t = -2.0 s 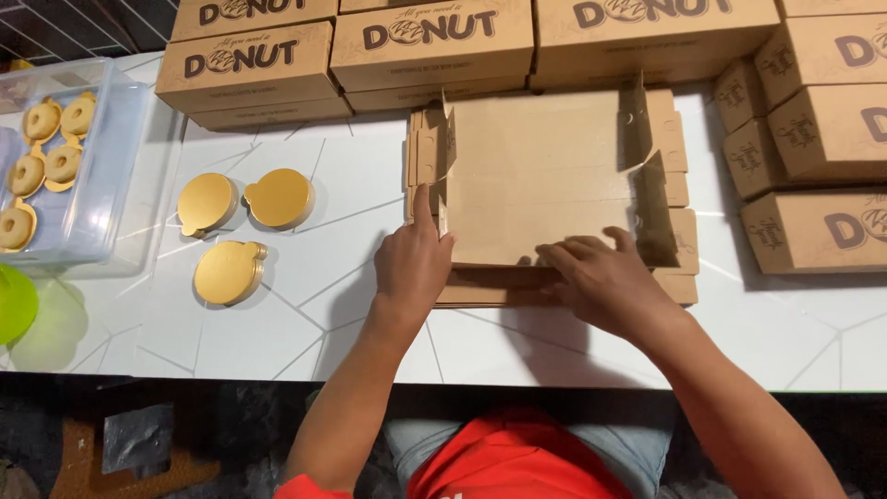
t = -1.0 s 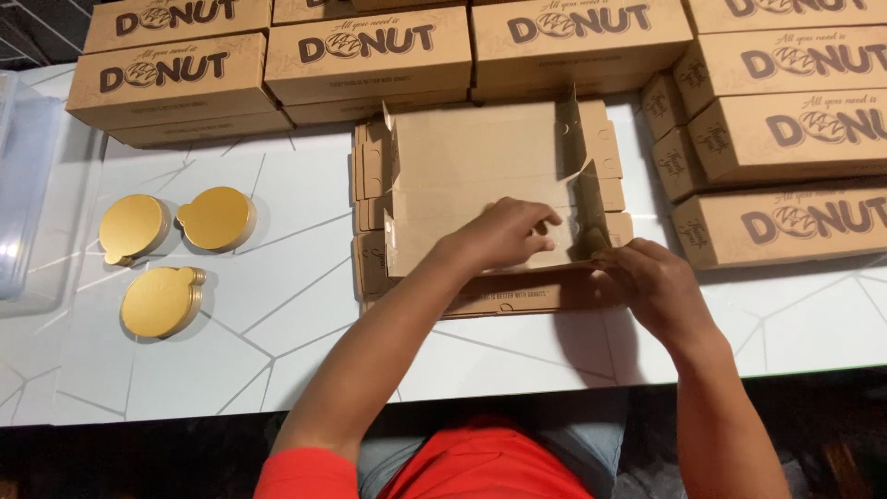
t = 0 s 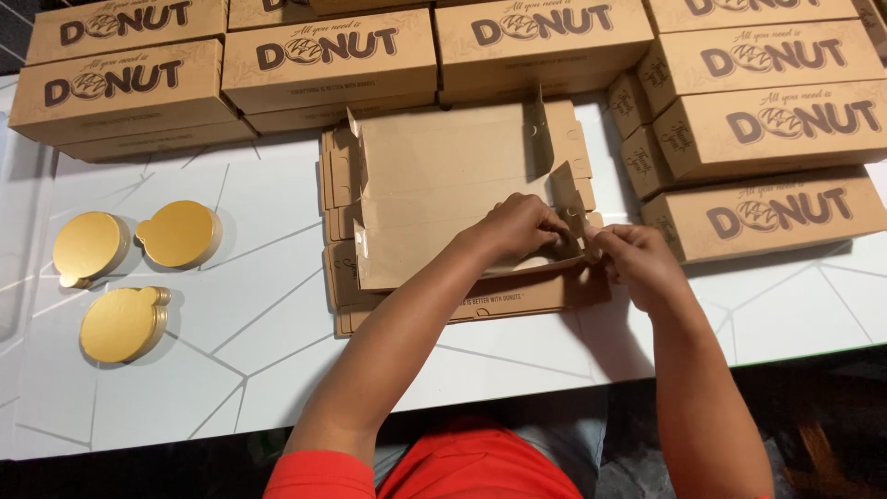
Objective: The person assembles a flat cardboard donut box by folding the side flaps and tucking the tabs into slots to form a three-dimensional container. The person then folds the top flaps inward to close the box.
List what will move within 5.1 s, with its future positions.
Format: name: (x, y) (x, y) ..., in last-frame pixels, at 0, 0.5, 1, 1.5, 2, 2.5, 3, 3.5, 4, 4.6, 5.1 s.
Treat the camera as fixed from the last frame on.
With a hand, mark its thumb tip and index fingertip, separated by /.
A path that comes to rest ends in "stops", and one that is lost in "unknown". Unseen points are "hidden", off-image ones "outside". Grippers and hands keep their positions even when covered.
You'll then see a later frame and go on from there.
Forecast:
brown cardboard donut box with hinged lid: (455, 191) (458, 192) (457, 193) (455, 195) (460, 202) (458, 201) (454, 204) (459, 196) (454, 207) (457, 203) (470, 209)
left hand: (556, 238)/(570, 235) (563, 238)/(572, 233) (566, 228)/(573, 229) (569, 225)/(569, 226) (485, 263)/(481, 239) (401, 294)/(389, 251) (377, 228)/(336, 205) (366, 208)/(367, 200) (354, 256)/(350, 203) (369, 215)/(355, 185) (386, 224)/(384, 189)
right hand: (592, 235)/(588, 253) (587, 231)/(589, 253) (580, 229)/(587, 250) (579, 235)/(586, 251) (575, 276)/(563, 240) (599, 284)/(564, 238) (575, 212)/(590, 185) (558, 192)/(566, 185) (569, 207)/(564, 195) (539, 193)/(559, 173) (558, 211)/(600, 176)

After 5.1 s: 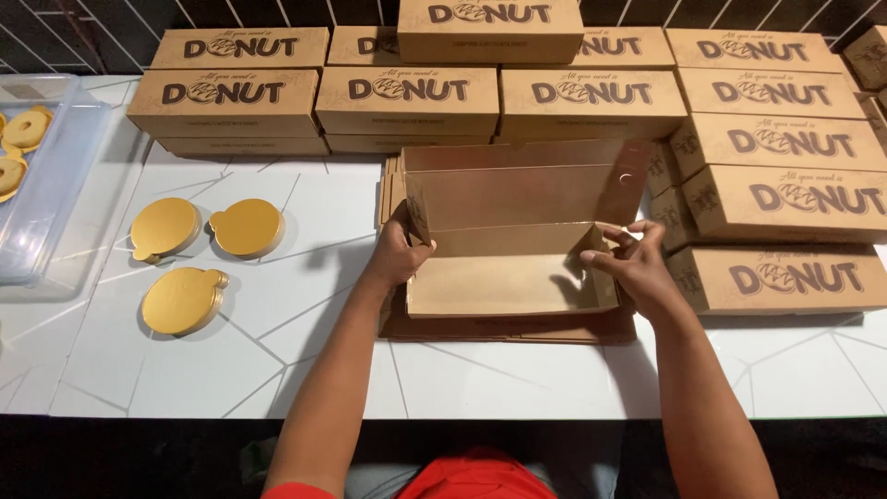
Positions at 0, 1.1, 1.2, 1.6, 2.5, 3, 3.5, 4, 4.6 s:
brown cardboard donut box with hinged lid: (510, 243) (513, 292) (512, 291) (517, 287) (521, 236) (518, 231) (523, 252) stops
left hand: (432, 246)/(435, 215) (422, 287)/(424, 255) (418, 286)/(427, 257) (413, 275)/(421, 267) (410, 252)/(415, 254) (409, 234)/(400, 226) (411, 249)/(399, 232) stops
right hand: (590, 254)/(631, 228) (609, 301)/(599, 282) (612, 296)/(605, 285) (630, 288)/(706, 239) (423, 246)/(430, 254) (425, 246)/(422, 247) (426, 254)/(432, 254) (427, 259)/(438, 257) (442, 253)/(454, 266)

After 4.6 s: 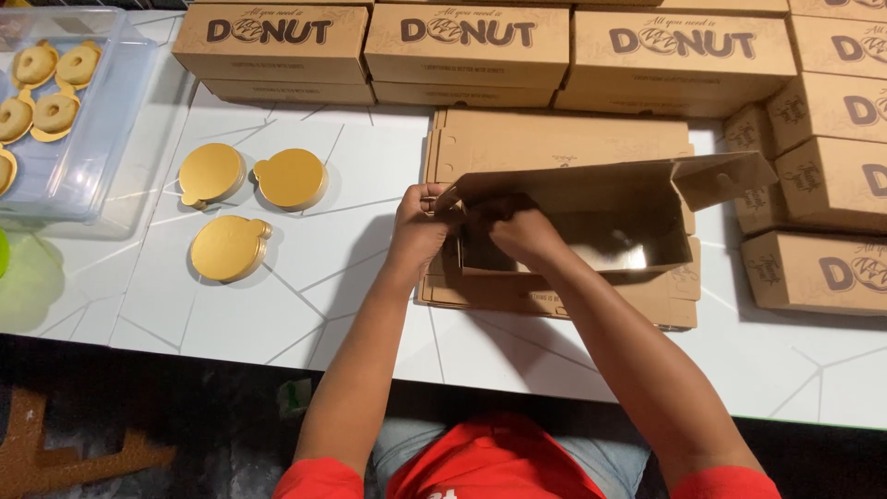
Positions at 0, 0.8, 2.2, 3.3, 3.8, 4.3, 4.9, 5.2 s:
brown cardboard donut box with hinged lid: (577, 219) (575, 209) (560, 241) (534, 240) (531, 242) (528, 234) (529, 229) (526, 224)
left hand: (464, 213)/(442, 193) (475, 214)/(446, 196) (481, 276)/(467, 275) (487, 257)/(481, 257) (486, 270)/(484, 270) (538, 279)/(525, 282) (646, 200)/(629, 191) (650, 206)/(628, 186)
right hand: (487, 217)/(498, 232) (471, 233)/(460, 213) (553, 285)/(559, 279) (591, 267)/(570, 245) (620, 264)/(601, 257) (657, 247)/(643, 242) (646, 265)/(644, 229) (647, 259)/(645, 239)

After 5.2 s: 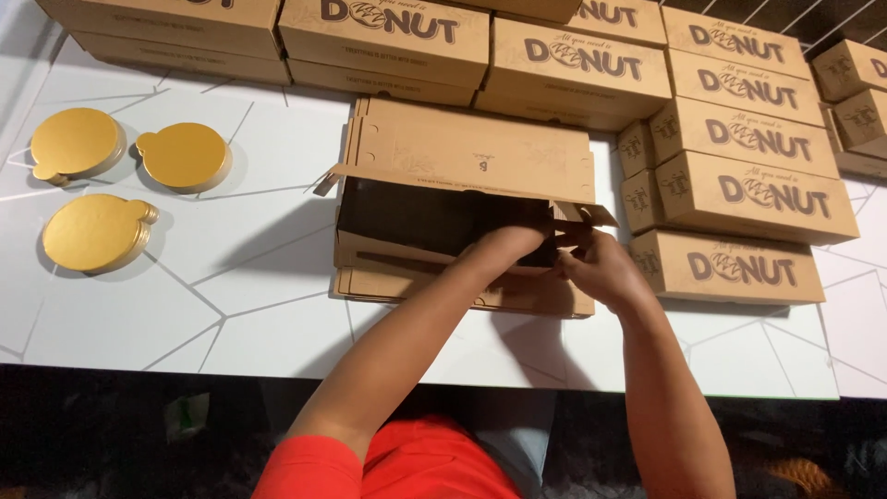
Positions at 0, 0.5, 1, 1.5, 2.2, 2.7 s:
left hand: (558, 208)/(539, 190) (556, 211)/(530, 204) (553, 209)/(532, 209) (548, 214)/(537, 219) (547, 219)/(535, 229) (545, 215)/(530, 227)
right hand: (555, 256)/(554, 238) (563, 235)/(556, 224) (563, 225)/(553, 226) (554, 222)/(547, 226) (562, 220)/(552, 224) (556, 225)/(553, 229)

